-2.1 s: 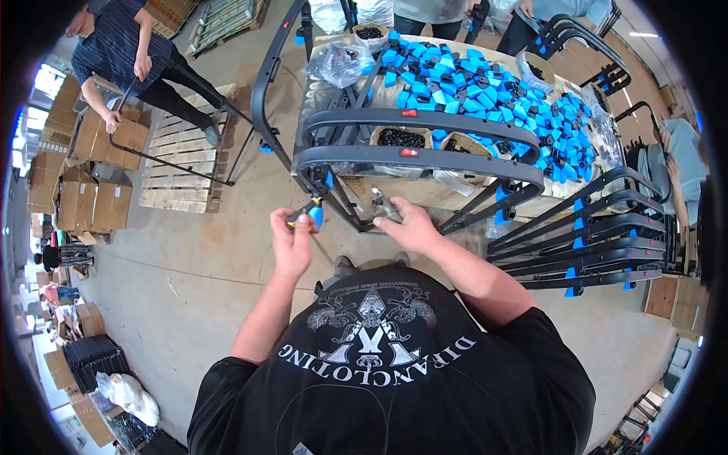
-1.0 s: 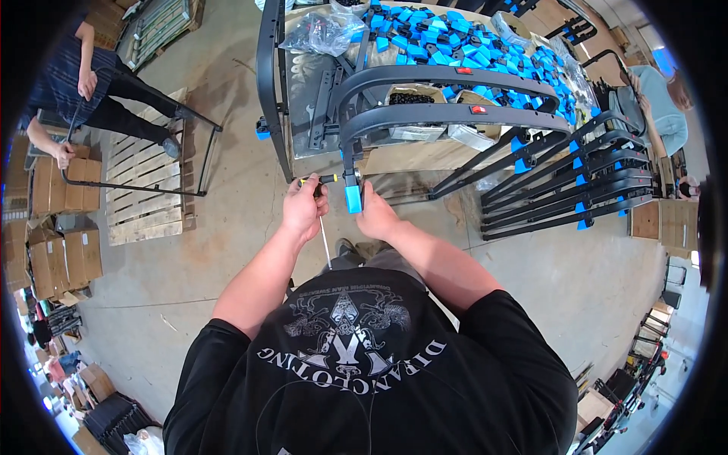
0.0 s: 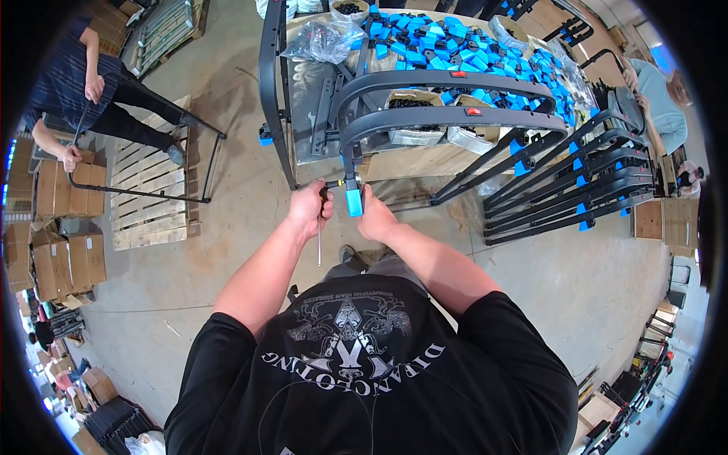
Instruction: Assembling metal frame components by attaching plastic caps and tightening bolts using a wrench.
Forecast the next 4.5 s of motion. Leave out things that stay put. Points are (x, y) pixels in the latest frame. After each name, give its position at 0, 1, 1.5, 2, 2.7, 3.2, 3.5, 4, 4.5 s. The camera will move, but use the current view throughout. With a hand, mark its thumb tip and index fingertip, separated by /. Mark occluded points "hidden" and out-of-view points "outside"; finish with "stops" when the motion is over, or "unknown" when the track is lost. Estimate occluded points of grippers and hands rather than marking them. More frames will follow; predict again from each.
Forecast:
yellow and black T-handle hex key: (323, 188) (323, 186) (319, 185) (320, 188) (314, 186) (373, 207) (413, 185) hidden hidden
metal ratchet wrench: (363, 191) (362, 195) (363, 192) (363, 194) (406, 188) (406, 193) (429, 161) hidden hidden
dark U-shaped metal frame with blue caps: (453, 116) (453, 116) (453, 116) (453, 116) (453, 116) (453, 116) (453, 116) (453, 116) (428, 129)
left hand: (322, 179)/(326, 188) (320, 177)/(321, 186) (327, 177)/(326, 188) (342, 219)/(337, 218) (320, 188)/(318, 195) (383, 214)/(379, 205) (422, 193)/(407, 181) (353, 189)/(329, 188) (341, 188)/(315, 186)
right hand: (358, 208)/(366, 188) (356, 214)/(362, 199) (357, 207)/(363, 195) (356, 209)/(366, 194) (394, 197)/(395, 198) (404, 215)/(405, 192) (427, 170)/(427, 164) (459, 170)/(455, 168) (523, 174)/(530, 173)

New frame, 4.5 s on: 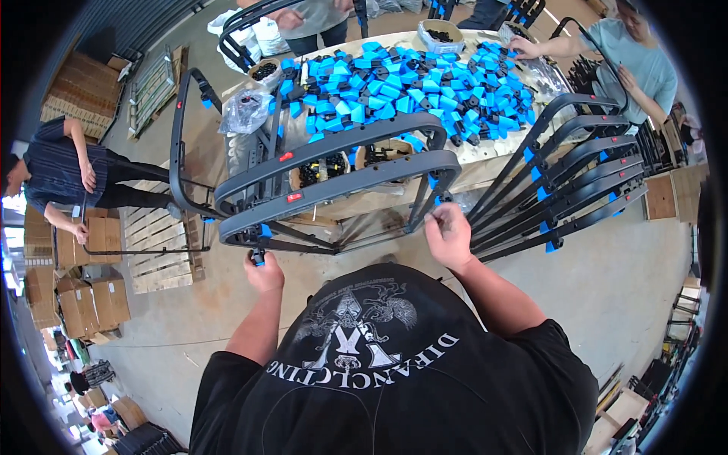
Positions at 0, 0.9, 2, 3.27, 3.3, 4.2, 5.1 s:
dark U-shaped metal frame with blue caps: (328, 190) (308, 205) (329, 189) (320, 179) stops
dark U-shaped metal frame with blue caps: (179, 131) (179, 131) (179, 131) (153, 221) (145, 206) (237, 335) (328, 338)
left hand: (267, 254)/(251, 253) (293, 251)/(282, 243) (282, 280)/(274, 272) (174, 249)/(174, 252) (179, 263)/(178, 265) (336, 385)/(317, 376) (262, 386)/(255, 385)
right hand: (429, 218)/(437, 215) (348, 152)/(357, 124) (435, 214)/(446, 189) (446, 334)/(455, 328) (437, 328)/(446, 322) (305, 391)/(315, 372) (409, 300)/(420, 285)

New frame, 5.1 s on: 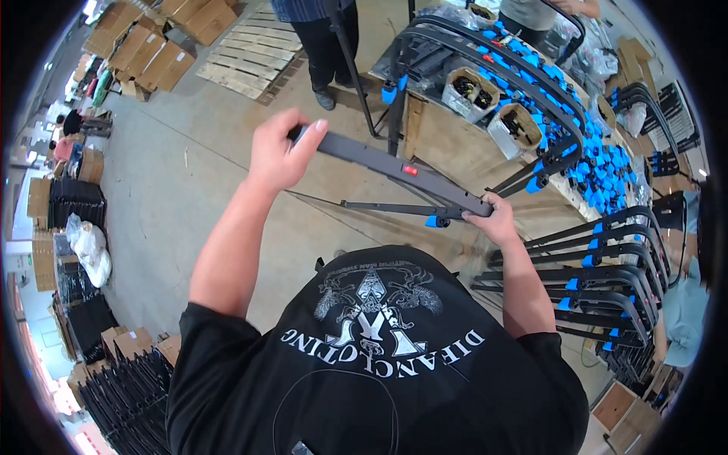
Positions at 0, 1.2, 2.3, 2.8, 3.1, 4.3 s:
dark U-shaped metal frame with blue caps: (396, 168) (477, 117) (475, 104) stops
left hand: (322, 127)/(307, 128) (392, 54)/(383, 69) (436, 119)/(432, 115) (467, 109)/(463, 115) (445, 126)/(438, 136) (351, 103)/(349, 95)
right hand: (465, 217)/(483, 214) (570, 154)/(566, 166) (584, 211)/(585, 210) (512, 271)/(510, 276) (502, 257)/(501, 263) (384, 150)/(396, 154)

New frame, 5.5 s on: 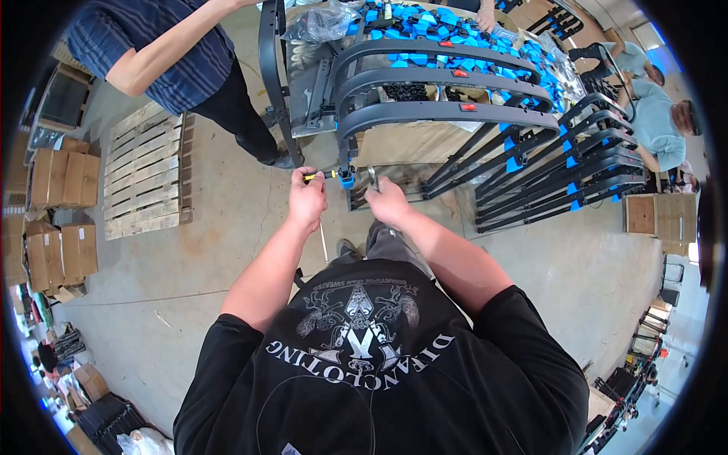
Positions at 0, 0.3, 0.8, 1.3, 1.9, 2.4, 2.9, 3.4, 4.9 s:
metal ratchet wrench: (374, 182) (351, 181) (354, 215) (346, 213) (352, 211) (358, 181) (353, 211) (355, 191) (351, 194)
right hand: (365, 192)/(371, 187) (352, 194)/(359, 190) (348, 194)/(350, 198) (342, 194)/(345, 200) (340, 193)/(341, 204) (350, 200)/(355, 200) (341, 202)/(343, 208) (348, 202)/(356, 199) (347, 217)/(361, 194)

